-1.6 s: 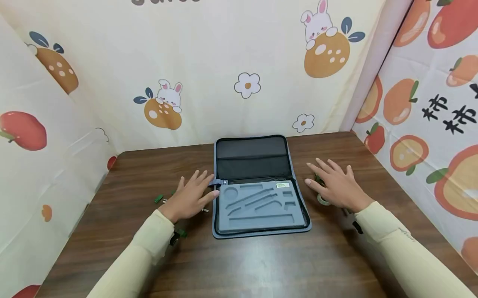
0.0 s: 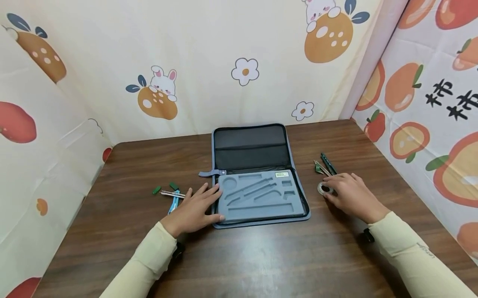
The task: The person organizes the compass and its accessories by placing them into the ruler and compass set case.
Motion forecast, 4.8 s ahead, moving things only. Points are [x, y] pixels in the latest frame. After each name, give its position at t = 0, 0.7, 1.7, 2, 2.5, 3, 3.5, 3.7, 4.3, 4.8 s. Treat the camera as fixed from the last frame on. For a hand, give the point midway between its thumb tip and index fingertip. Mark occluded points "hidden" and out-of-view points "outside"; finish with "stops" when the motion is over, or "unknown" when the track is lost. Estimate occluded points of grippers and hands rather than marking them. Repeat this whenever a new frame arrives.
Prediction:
small roll of clear tape: [324, 189] [297, 175] [236, 172] [229, 178] stops
right hand: [325, 191] [301, 184] [238, 179] [230, 184] [228, 186] [227, 186] [229, 188] [231, 188] [242, 187] [267, 180]

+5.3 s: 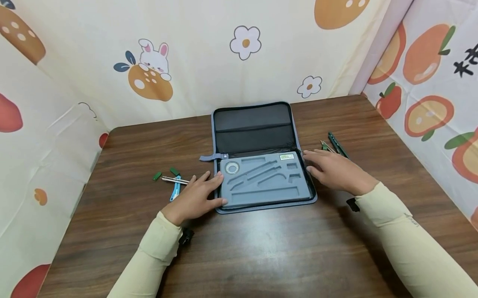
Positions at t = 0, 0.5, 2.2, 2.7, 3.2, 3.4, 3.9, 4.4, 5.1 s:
green pencil: [335, 147] [335, 147] [343, 154] [344, 155] [341, 156] [335, 155] [299, 168] [270, 189] [264, 192]
right hand: [307, 163] [319, 167] [350, 161] [351, 166] [350, 167] [343, 165] [309, 174] [284, 190] [273, 193]

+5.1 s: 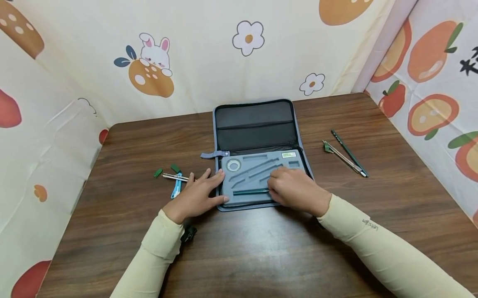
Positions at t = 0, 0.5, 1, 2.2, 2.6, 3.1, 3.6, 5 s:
green pencil: [350, 152] [350, 152] [350, 152] [350, 152] [352, 150] [352, 149] [348, 147] [275, 183]
right hand: [275, 192] [274, 191] [275, 190] [349, 158] [355, 155] [358, 156] [354, 153] [288, 184]

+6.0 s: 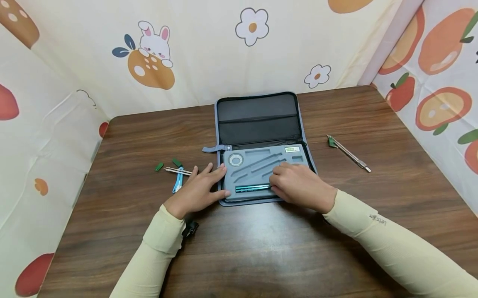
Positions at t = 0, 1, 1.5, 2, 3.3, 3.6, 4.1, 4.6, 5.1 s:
right hand: [276, 188] [279, 182] [303, 169] [336, 162] [355, 156] [356, 155] [359, 157] [360, 156] [358, 152]

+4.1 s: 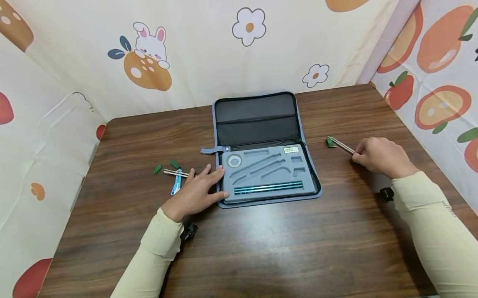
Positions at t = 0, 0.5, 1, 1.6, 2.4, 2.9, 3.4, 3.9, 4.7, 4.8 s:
silver drawing compass: [350, 150] [350, 149] [348, 147] [319, 150] [276, 167] [260, 169] [255, 168] stops
right hand: [359, 156] [359, 156] [357, 152] [330, 155] [288, 169] [271, 169] [265, 169] [262, 167] stops

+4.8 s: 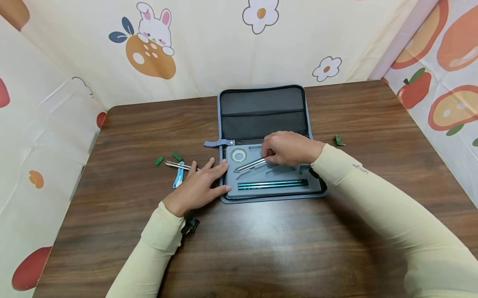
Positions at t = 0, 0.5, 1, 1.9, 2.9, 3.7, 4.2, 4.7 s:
small green compass attachment: [338, 141] [338, 141] [338, 141] [338, 141] [339, 142] [328, 145] [307, 158] [303, 167]
right hand: [266, 160] [265, 160] [280, 152] [337, 137] [343, 141] [335, 148] [312, 160] [307, 168]

